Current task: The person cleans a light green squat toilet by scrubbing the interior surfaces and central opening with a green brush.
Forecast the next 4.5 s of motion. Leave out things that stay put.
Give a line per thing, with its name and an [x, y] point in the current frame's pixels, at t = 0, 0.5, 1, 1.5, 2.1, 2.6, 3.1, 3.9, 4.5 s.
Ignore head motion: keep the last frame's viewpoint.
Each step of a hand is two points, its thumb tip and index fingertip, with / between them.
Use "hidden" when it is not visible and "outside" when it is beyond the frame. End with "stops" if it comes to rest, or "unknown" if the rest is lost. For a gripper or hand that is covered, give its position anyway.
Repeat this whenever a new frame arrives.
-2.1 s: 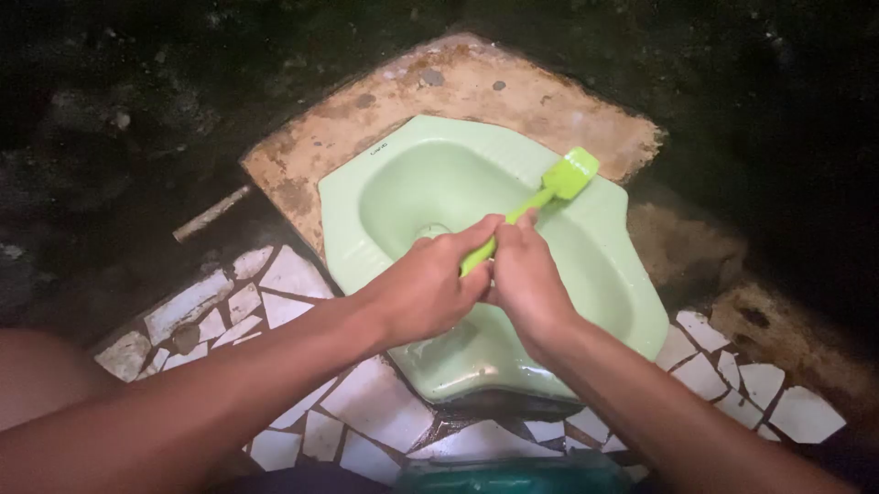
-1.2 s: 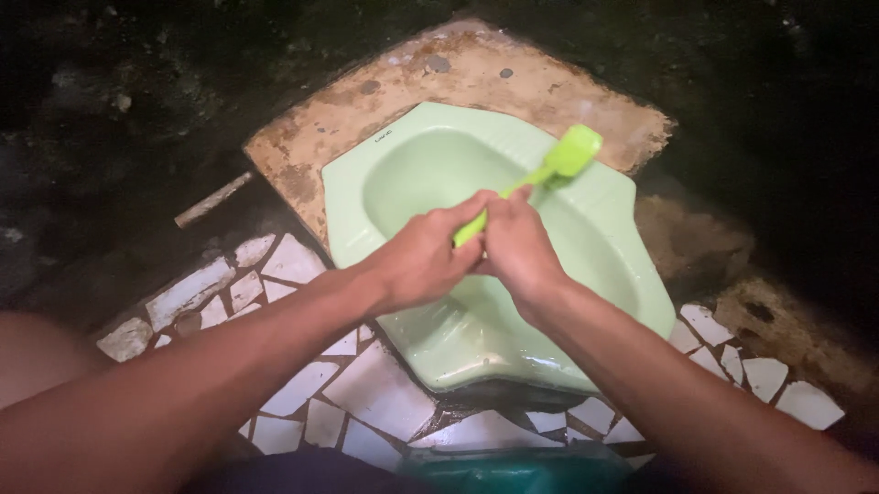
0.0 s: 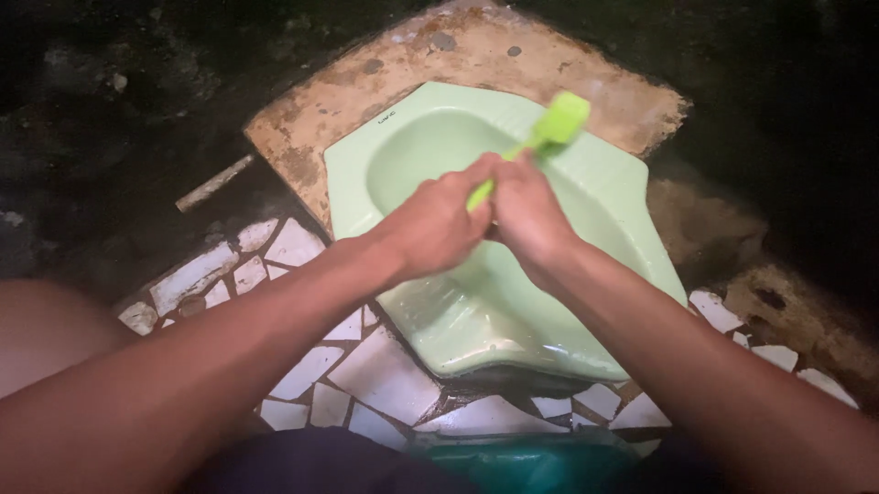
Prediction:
green toilet brush: [534, 143] [542, 145] [523, 118] [533, 98] [532, 92] [531, 87] [528, 117] [531, 122] [536, 127]
left hand: [489, 203]/[496, 153] [495, 209]/[505, 158] [488, 191]/[488, 137] [518, 164]/[512, 109] [521, 119]/[523, 114] [533, 162]/[526, 151] [522, 189]/[513, 135] [523, 206]/[510, 148] [536, 217]/[521, 159]
right hand: [497, 168]/[472, 173] [511, 170]/[489, 177] [504, 138]/[473, 156] [522, 114]/[495, 128] [513, 62]/[497, 87] [522, 104]/[506, 117] [522, 138]/[502, 151] [529, 150]/[506, 157] [535, 158]/[511, 163]

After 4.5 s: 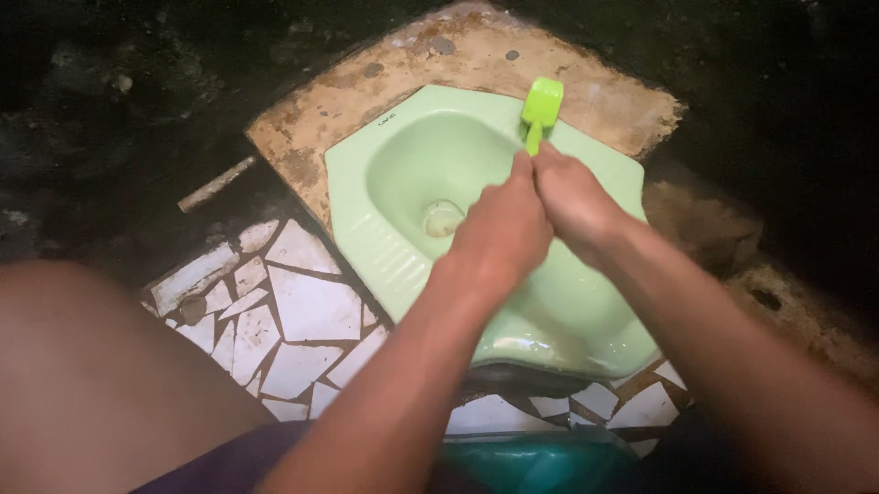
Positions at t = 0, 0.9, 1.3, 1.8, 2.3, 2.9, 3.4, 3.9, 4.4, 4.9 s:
green toilet brush: [536, 129] [541, 122] [544, 129] [599, 115] [556, 99] [638, 139] [574, 106] [574, 123] [609, 139] [529, 107]
left hand: [536, 218]/[521, 160] [547, 206]/[528, 146] [556, 213]/[531, 156] [590, 185]/[582, 118] [540, 149]/[538, 110] [592, 210]/[596, 150] [537, 164]/[535, 108] [551, 193]/[551, 133] [563, 202]/[561, 149] [512, 196]/[508, 126]
right hand: [535, 160]/[511, 165] [544, 145]/[515, 145] [550, 143]/[522, 157] [592, 131]/[570, 142] [547, 114]/[524, 125] [628, 148]/[597, 162] [550, 116]/[527, 124] [567, 139]/[543, 146] [587, 146]/[558, 163] [526, 128]/[498, 137]

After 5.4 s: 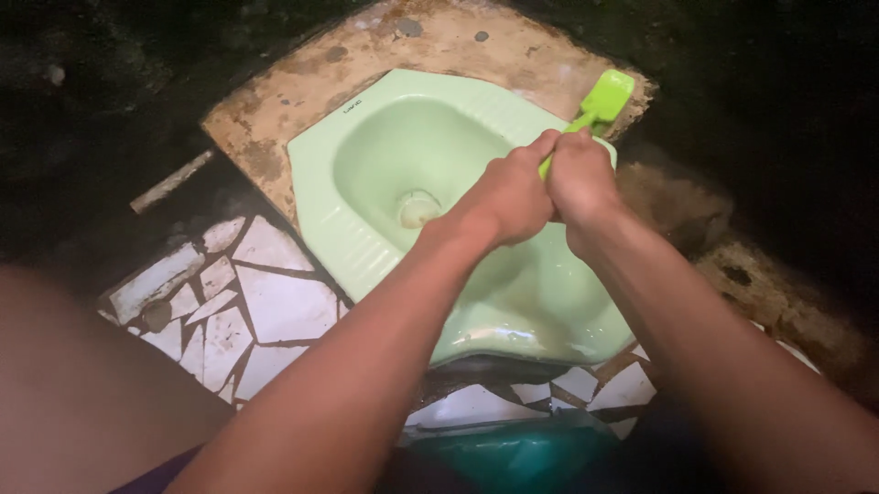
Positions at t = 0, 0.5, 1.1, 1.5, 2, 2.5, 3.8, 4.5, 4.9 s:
green toilet brush: [586, 119] [508, 94] [498, 136] [496, 100] [493, 129] [490, 103] [541, 106] [494, 102] [552, 127]
left hand: [557, 204]/[555, 121] [490, 169]/[488, 102] [511, 234]/[484, 162] [506, 174]/[489, 136] [528, 213]/[484, 148] [517, 180]/[486, 131] [546, 181]/[522, 121] [505, 176]/[481, 121] [545, 217]/[523, 149]
right hand: [573, 133]/[545, 151] [504, 114]/[484, 115] [507, 161]/[481, 157] [493, 115]/[472, 131] [499, 147]/[475, 168] [495, 127]/[475, 143] [536, 120]/[518, 144] [496, 117]/[472, 140] [547, 141]/[525, 170]

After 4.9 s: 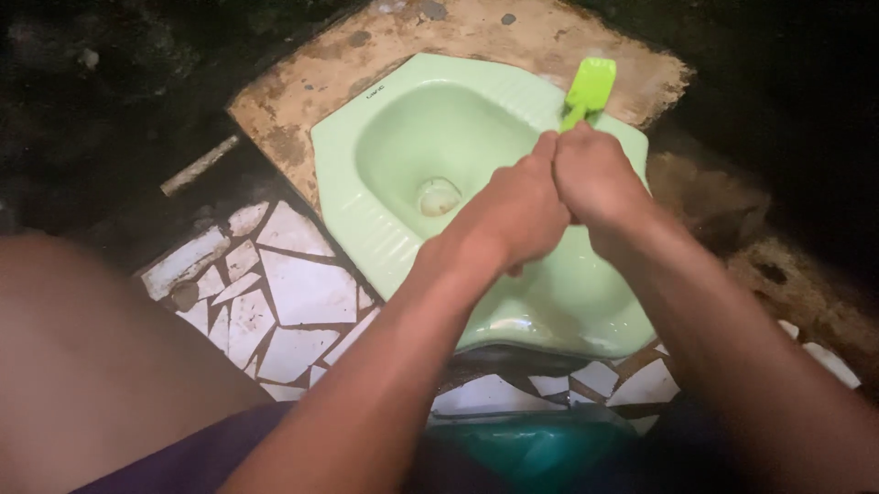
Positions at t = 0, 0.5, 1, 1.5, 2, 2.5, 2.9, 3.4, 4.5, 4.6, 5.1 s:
green toilet brush: [577, 113] [509, 98] [577, 115] [514, 112] [490, 115] [493, 163] [485, 145] [488, 146] [476, 160] [471, 168] [511, 136]
left hand: [567, 206]/[546, 135] [505, 180]/[481, 117] [553, 210]/[544, 132] [505, 192]/[492, 131] [524, 192]/[487, 147] [519, 177]/[509, 179] [518, 159]/[551, 169] [527, 154]/[556, 157] [510, 178]/[532, 173] [504, 178]/[530, 177] [554, 148]/[585, 158]
right hand: [571, 127]/[546, 158] [510, 117]/[486, 136] [572, 135]/[549, 157] [517, 134]/[490, 140] [494, 150]/[497, 122] [503, 165]/[479, 207] [486, 156]/[494, 181] [493, 155]/[483, 184] [488, 164]/[484, 191] [481, 175]/[485, 198] [539, 139]/[527, 174]

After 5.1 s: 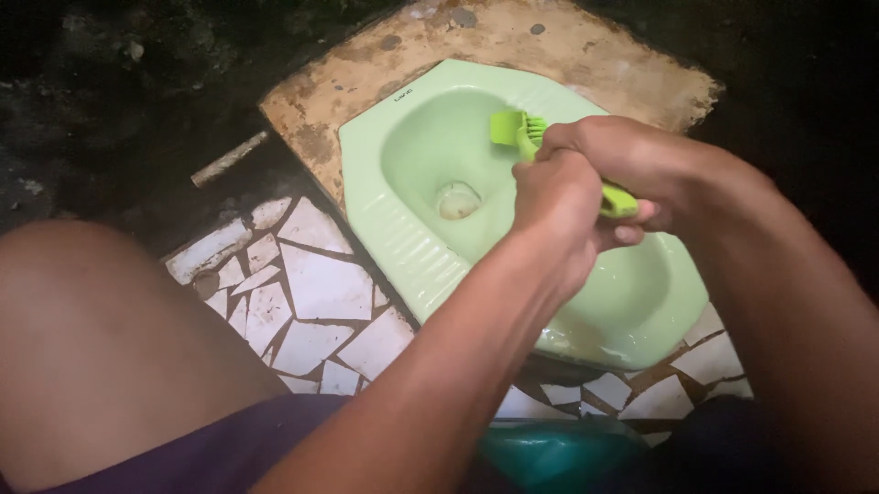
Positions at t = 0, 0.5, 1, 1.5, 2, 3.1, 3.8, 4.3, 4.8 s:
green toilet brush: [525, 143] [489, 153] [523, 130] [480, 163] [517, 131] [520, 133] [498, 148] [473, 160] [508, 133]
left hand: [566, 155]/[597, 166] [530, 161]/[551, 155] [573, 130]/[603, 134] [527, 169]/[545, 161] [570, 135]/[599, 130] [569, 143]/[589, 152] [508, 176]/[526, 174] [486, 178]/[489, 178] [528, 148]/[522, 160]
right hand: [552, 146]/[539, 180] [506, 148]/[514, 181] [562, 121]/[546, 155] [500, 157]/[508, 183] [541, 124]/[536, 157] [546, 129]/[533, 165] [533, 169]/[503, 173] [498, 170]/[479, 177] [546, 153]/[526, 153]

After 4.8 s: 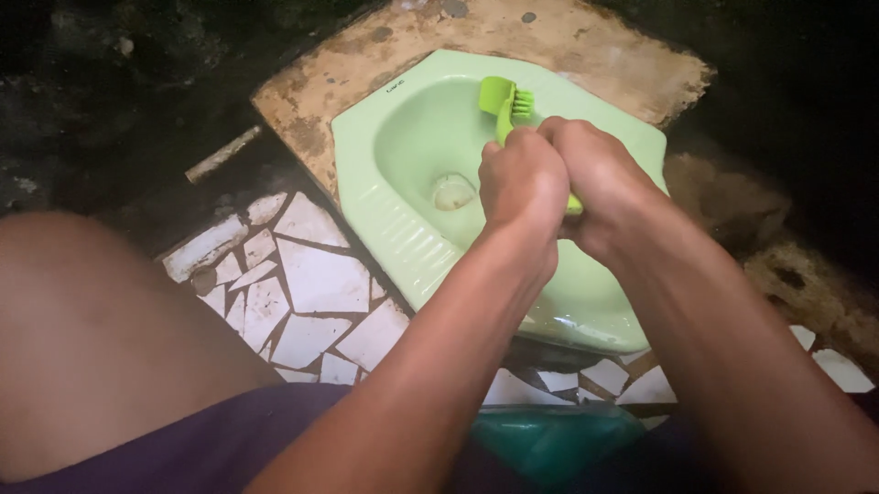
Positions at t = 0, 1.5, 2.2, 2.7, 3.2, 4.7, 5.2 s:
green toilet brush: [504, 119] [484, 164] [497, 148] [507, 137] [525, 103] [493, 141] [488, 184]
left hand: [524, 135]/[519, 148] [506, 171]/[497, 184] [523, 150]/[526, 167] [531, 138]/[526, 150] [541, 155]/[506, 118] [543, 233]/[481, 169] [541, 239]/[478, 189]
right hand: [543, 140]/[523, 140] [522, 173]/[507, 180] [540, 152]/[527, 162] [546, 140]/[523, 158] [532, 126]/[505, 145] [518, 186]/[499, 207] [508, 203]/[491, 220]

